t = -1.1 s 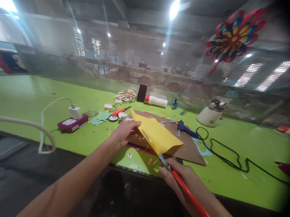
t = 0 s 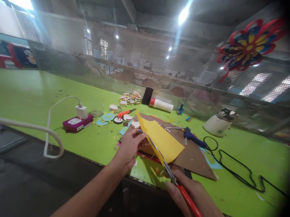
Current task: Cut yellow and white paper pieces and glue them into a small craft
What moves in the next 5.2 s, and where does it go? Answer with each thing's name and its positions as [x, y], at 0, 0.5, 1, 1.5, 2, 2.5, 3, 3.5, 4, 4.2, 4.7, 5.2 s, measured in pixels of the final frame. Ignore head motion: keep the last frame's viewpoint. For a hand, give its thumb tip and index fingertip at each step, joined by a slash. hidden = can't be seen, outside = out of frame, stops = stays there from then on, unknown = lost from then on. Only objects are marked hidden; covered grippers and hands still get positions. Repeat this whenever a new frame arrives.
red and yellow handled scissors: [171, 175] [174, 172] [177, 171] [181, 169] [184, 174] [184, 172] [184, 170] [185, 171] [188, 174] [188, 176] [190, 179] [191, 181]
yellow paper sheet: [161, 139] [162, 138] [162, 137] [163, 138] [164, 137] [164, 134] [164, 132] [163, 131] [164, 131] [163, 133] [162, 128] [164, 126]
left hand: [149, 134]/[147, 134] [153, 135]/[151, 133] [155, 137]/[151, 132] [160, 137]/[155, 132] [158, 133]/[158, 129] [163, 131]/[158, 128] [162, 131]/[155, 123] [160, 132]/[154, 122] [160, 125]/[158, 124] [158, 123]/[157, 125] [158, 125]/[157, 126] [159, 126]/[158, 126]
right hand: [166, 181]/[161, 178] [173, 178]/[163, 177] [184, 178]/[172, 191] [188, 178]/[174, 179] [184, 180]/[170, 175] [183, 181]/[170, 170] [185, 178]/[172, 168] [186, 178]/[174, 174] [187, 182]/[175, 169] [186, 184]/[174, 169] [189, 188]/[174, 175] [199, 196]/[174, 178]

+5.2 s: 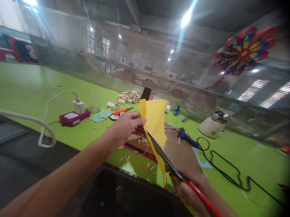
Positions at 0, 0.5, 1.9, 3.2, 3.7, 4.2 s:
red and yellow handled scissors: [175, 172] [175, 173] [174, 169] [170, 145] [179, 143] [177, 146]
yellow paper sheet: [155, 122] [154, 122] [159, 121] [161, 128] [153, 126] [153, 126]
left hand: [150, 122]/[150, 123] [151, 123]/[150, 123] [148, 124]/[147, 124] [149, 117]/[150, 121] [138, 132]/[137, 134] [140, 146]/[138, 148]
right hand: [179, 184]/[160, 171] [179, 183]/[162, 172] [174, 176]/[161, 177] [169, 148]/[164, 158] [177, 144]/[178, 142] [178, 150]/[180, 148]

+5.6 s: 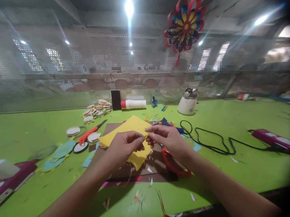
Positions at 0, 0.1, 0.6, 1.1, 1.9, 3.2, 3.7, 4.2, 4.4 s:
narrow yellow paper strip: [142, 140] [141, 143] [141, 148] [140, 152] [147, 144] [145, 142] [140, 137] [145, 142] [145, 142]
left hand: [147, 139]/[146, 143] [147, 139]/[145, 146] [145, 142]/[145, 149] [149, 146]/[143, 150] [146, 149]/[141, 154] [138, 143]/[133, 150] [133, 129]/[141, 135] [144, 146]/[142, 150] [145, 146]/[141, 149]
right hand: [149, 135]/[146, 132] [149, 137]/[146, 133] [151, 141]/[146, 132] [149, 143]/[145, 127] [154, 133]/[150, 131] [155, 145]/[156, 141] [155, 133]/[157, 135] [152, 139]/[155, 137] [153, 137]/[153, 132]

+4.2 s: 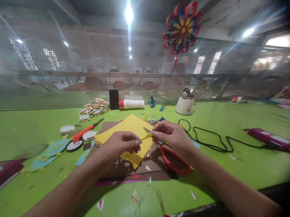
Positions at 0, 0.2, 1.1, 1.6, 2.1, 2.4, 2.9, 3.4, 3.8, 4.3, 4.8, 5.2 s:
red and yellow handled scissors: [162, 145] [162, 145] [162, 145] [162, 145] [162, 145] [162, 145] [162, 145] [162, 145] [157, 143] [166, 130] [110, 142] [110, 141]
narrow yellow paper strip: [144, 137] [143, 137] [134, 130] [131, 129] [134, 128] [136, 129] [133, 124] [122, 117] [104, 103] [96, 104] stops
left hand: [143, 142]/[140, 147] [144, 141]/[140, 145] [147, 134]/[145, 137] [142, 134]/[142, 135] [141, 133]/[141, 134] [142, 134]/[142, 135] [139, 131]/[139, 133] [131, 124]/[130, 127] [115, 112]/[115, 116] [105, 109]/[106, 112] [107, 111]/[104, 113] [109, 110]/[106, 115]
right hand: [152, 133]/[154, 132] [152, 133]/[152, 127] [150, 136]/[152, 131] [148, 140]/[149, 145] [145, 142]/[146, 145] [146, 141]/[146, 148] [148, 134]/[147, 138] [176, 150]/[168, 144] [179, 159]/[163, 142] [173, 143]/[168, 137] [122, 151]/[125, 146] [122, 149]/[124, 145]

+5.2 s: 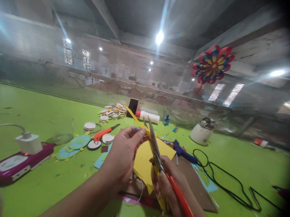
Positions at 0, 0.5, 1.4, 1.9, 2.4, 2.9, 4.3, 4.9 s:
red and yellow handled scissors: [160, 165] [159, 166] [159, 167] [159, 167] [159, 167] [159, 170] [154, 172] [156, 172]
right hand: [155, 171]/[149, 163] [156, 174]/[150, 164] [158, 172]/[150, 167] [159, 172]/[151, 168] [159, 172]/[151, 169] [158, 174]/[152, 169] [157, 175]/[150, 168] [157, 176]/[151, 170]

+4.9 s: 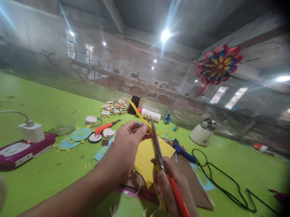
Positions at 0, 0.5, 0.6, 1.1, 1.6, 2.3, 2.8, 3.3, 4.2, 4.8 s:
narrow yellow paper strip: [140, 116] [141, 116] [141, 116] [143, 115] [144, 115] [145, 116] [145, 116] [146, 118] stops
right hand: [157, 170]/[151, 165] [157, 171]/[151, 166] [157, 170]/[151, 166] [159, 170]/[152, 168] [159, 171]/[152, 169] [159, 173]/[151, 172] [157, 174]/[152, 171] [157, 172]/[151, 172] [154, 175]/[151, 172] [160, 162]/[155, 165]

